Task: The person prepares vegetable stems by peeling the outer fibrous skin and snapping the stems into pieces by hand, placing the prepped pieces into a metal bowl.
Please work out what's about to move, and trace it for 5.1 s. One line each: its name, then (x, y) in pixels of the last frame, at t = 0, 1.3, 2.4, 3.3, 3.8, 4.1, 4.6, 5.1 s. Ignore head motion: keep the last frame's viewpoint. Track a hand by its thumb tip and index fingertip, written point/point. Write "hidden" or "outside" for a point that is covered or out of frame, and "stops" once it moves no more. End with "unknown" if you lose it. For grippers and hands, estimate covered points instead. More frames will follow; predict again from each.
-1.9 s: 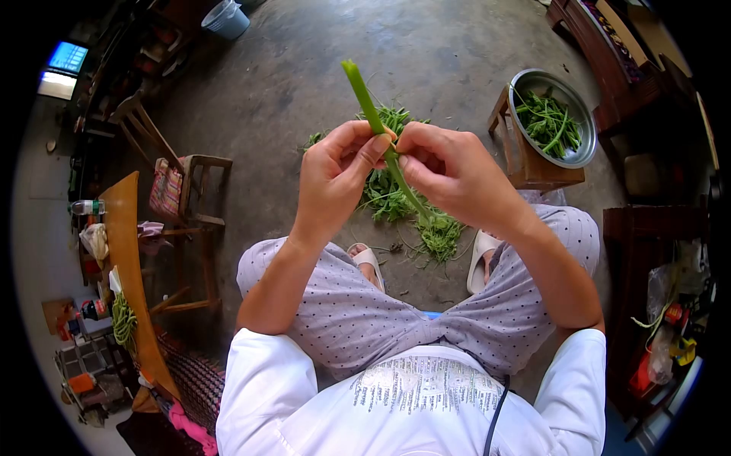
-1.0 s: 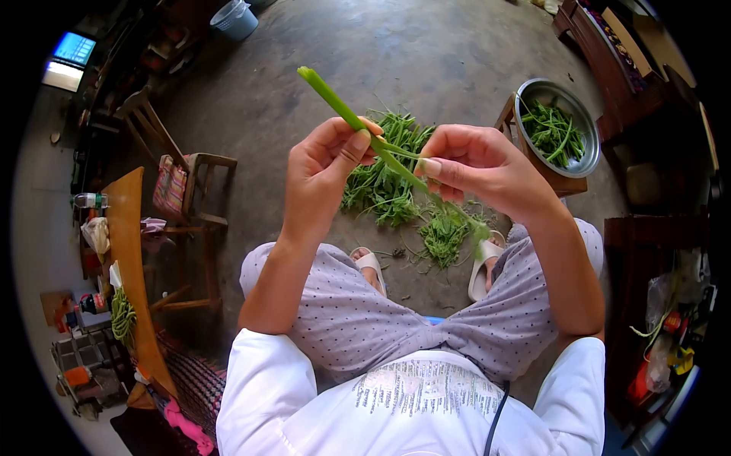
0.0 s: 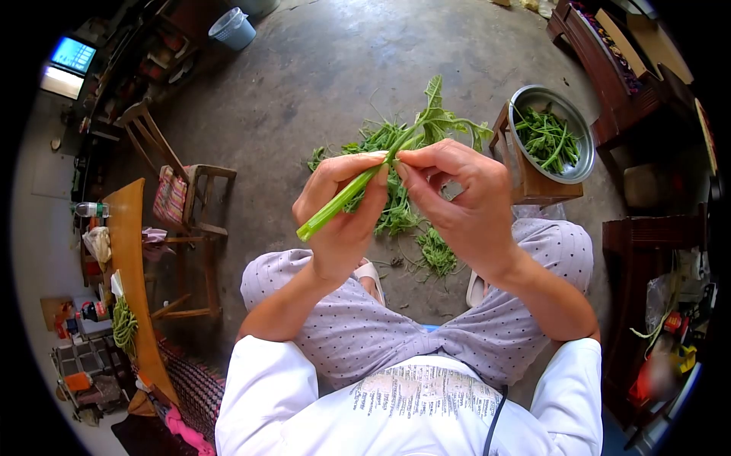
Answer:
thick green vegetable stem: (368, 177) (292, 166) (351, 175) (352, 173) (317, 165) (309, 169) (344, 170) (381, 174)
left hand: (384, 172)/(372, 159) (273, 165)/(285, 146) (358, 191)/(358, 168) (365, 189)/(361, 167) (322, 171)/(316, 149) (315, 176)/(311, 152) (351, 181)/(349, 151) (367, 180)/(370, 157)
right hand: (407, 169)/(405, 160) (494, 166)/(496, 165) (391, 193)/(387, 184) (388, 185)/(389, 177) (449, 134)/(450, 132) (496, 141)/(503, 144) (411, 190)/(404, 178) (414, 182)/(413, 172)

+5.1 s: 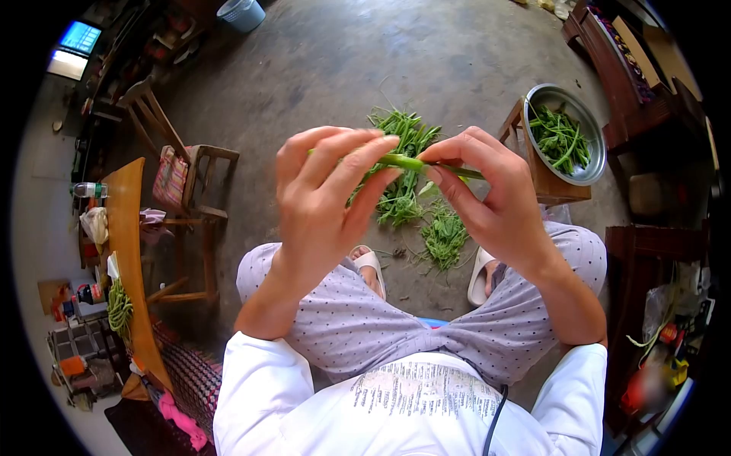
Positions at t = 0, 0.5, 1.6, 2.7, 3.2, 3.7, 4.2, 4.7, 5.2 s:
thick green vegetable stem: (400, 161) (396, 147) (381, 105) (409, 150) (406, 152) (408, 154) (415, 147) (357, 126) (386, 184)
thin green stem piece: hidden hidden (501, 135) (486, 170) (492, 167) (491, 168) (516, 150) (573, 177) (516, 202)
left hand: (383, 166)/(389, 141) (391, 156)/(388, 140) (381, 116)/(380, 92) (423, 148)/(427, 134) (418, 154)/(427, 139) (417, 156)/(426, 144) (408, 149)/(416, 136) (356, 134)/(362, 115) (377, 148)/(394, 142)
right hand: (436, 172)/(435, 160) (426, 166)/(433, 157) (471, 128)/(460, 122) (463, 159)/(466, 138) (468, 160)/(458, 146) (464, 171)/(462, 156) (471, 131)/(460, 138) (593, 116)/(567, 117) (465, 188)/(462, 171)

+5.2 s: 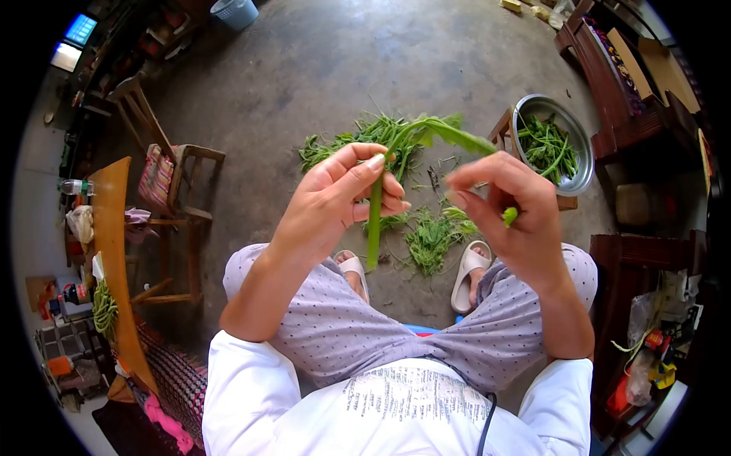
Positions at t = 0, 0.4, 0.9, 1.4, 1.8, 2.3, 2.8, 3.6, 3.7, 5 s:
thick green vegetable stem: (377, 194) (383, 231) (372, 249) (374, 237) (364, 217) (428, 176) (408, 158) hidden hidden hidden
thin green stem piece: (508, 215) (464, 233) (440, 244) (471, 212) (535, 170) (480, 215) (510, 189) (590, 176) (576, 171) (400, 178)
left hand: (369, 156)/(387, 151) (401, 189)/(408, 179) (400, 195)/(405, 190) (394, 191)/(404, 189) (376, 179)/(400, 174) (428, 182)/(435, 178) (414, 114)/(419, 111) (576, 194)/(572, 191) (557, 192)/(554, 190) (394, 189)/(391, 176)
right hand: (458, 201)/(456, 183) (448, 200)/(434, 174) (438, 215)/(424, 189) (451, 185)/(449, 170) (510, 149)/(501, 138) (461, 208)/(463, 192) (488, 194)/(487, 193) (618, 135)/(583, 128) (612, 130)/(568, 125) (431, 169)/(430, 157)

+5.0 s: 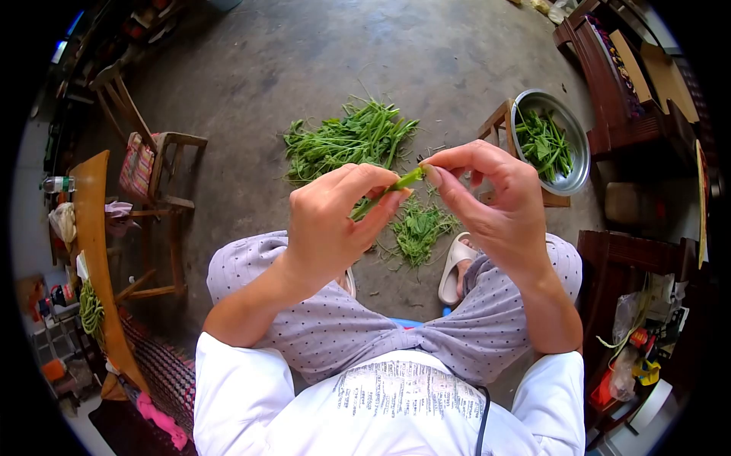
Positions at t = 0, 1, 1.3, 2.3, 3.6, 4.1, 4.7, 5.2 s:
thin green stem piece: (400, 184) (394, 197) (401, 199) (405, 178) (400, 185) (400, 182) (372, 180) (326, 157)
left hand: (392, 193)/(390, 180) (387, 182)/(398, 171) (393, 195)/(407, 177) (386, 183)/(405, 165) (399, 190)/(408, 174) (396, 190)/(405, 170) (337, 139)/(358, 144) (285, 132)/(304, 131)
right hand: (436, 178)/(435, 163) (467, 152)/(463, 147) (451, 176)/(446, 165) (424, 180)/(413, 180) (428, 184)/(419, 176) (420, 176)/(408, 171) (476, 166)/(457, 172) (485, 199)/(486, 188)

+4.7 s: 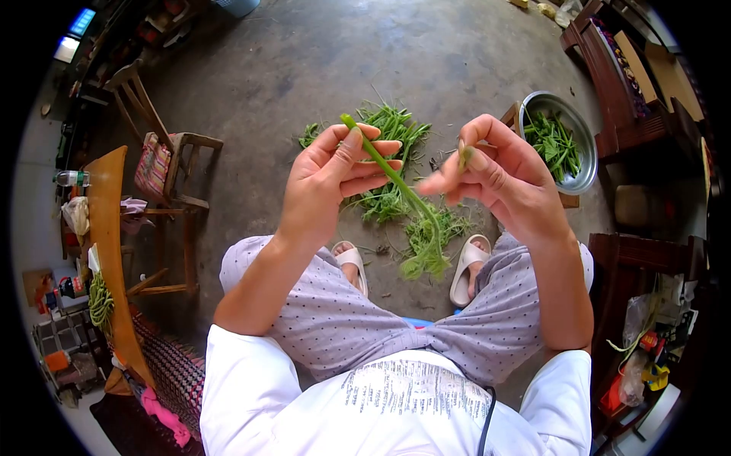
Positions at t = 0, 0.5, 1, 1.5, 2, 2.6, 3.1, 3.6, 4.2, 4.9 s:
thin green stem piece: (386, 168) (343, 146) (374, 147) (405, 170) (415, 177) (406, 172) (376, 159) (384, 158) (425, 172) (414, 178)
left hand: (354, 129)/(373, 135) (306, 121)/(324, 122) (347, 119)/(352, 127) (392, 157)/(392, 150) (419, 185)/(411, 177) (404, 171)/(396, 162) (346, 135)/(361, 129) (356, 136)/(368, 117) (402, 178)/(414, 162) (400, 147)/(413, 137)
right hand: (480, 147)/(463, 154) (494, 192)/(494, 182) (429, 193)/(438, 184) (439, 173)/(439, 160) (436, 181)/(429, 166) (457, 162)/(456, 153) (470, 184)/(450, 170) (429, 205)/(422, 192) (443, 192)/(448, 181) (433, 177)/(442, 166)

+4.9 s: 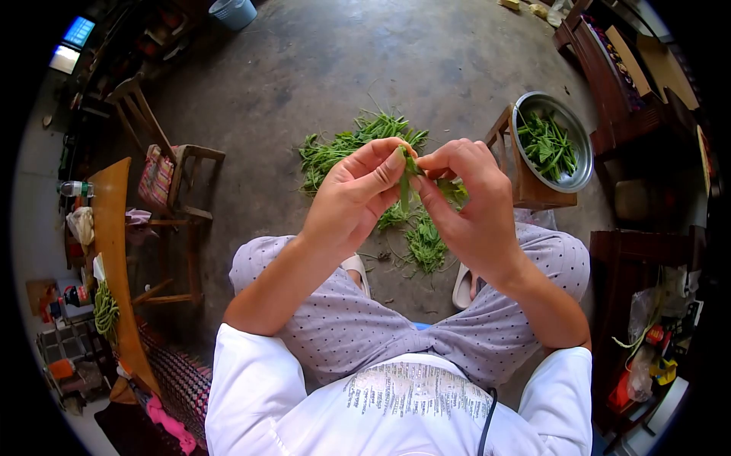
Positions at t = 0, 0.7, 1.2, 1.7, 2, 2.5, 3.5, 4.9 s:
thin green stem piece: (405, 182) (246, 123) (371, 193) (404, 186) (405, 187) (409, 181) (381, 198) (366, 193)
leafy stem tip: hidden (445, 196) (445, 200) (452, 216) (454, 223) (450, 220) (429, 191) (408, 211)
left hand: (392, 155)/(403, 145) (209, 112)/(217, 96) (362, 167)/(386, 151) (393, 191)/(398, 177) (390, 189)/(395, 177) (395, 186)/(399, 171) (420, 199)/(409, 183) (404, 187)/(409, 182)
right hand: (424, 181)/(431, 171) (434, 199)/(437, 187) (440, 183)/(432, 173) (429, 184)/(420, 174) (427, 191)/(420, 184) (422, 183)/(415, 178) (421, 205)/(436, 126) (422, 180)/(428, 173)

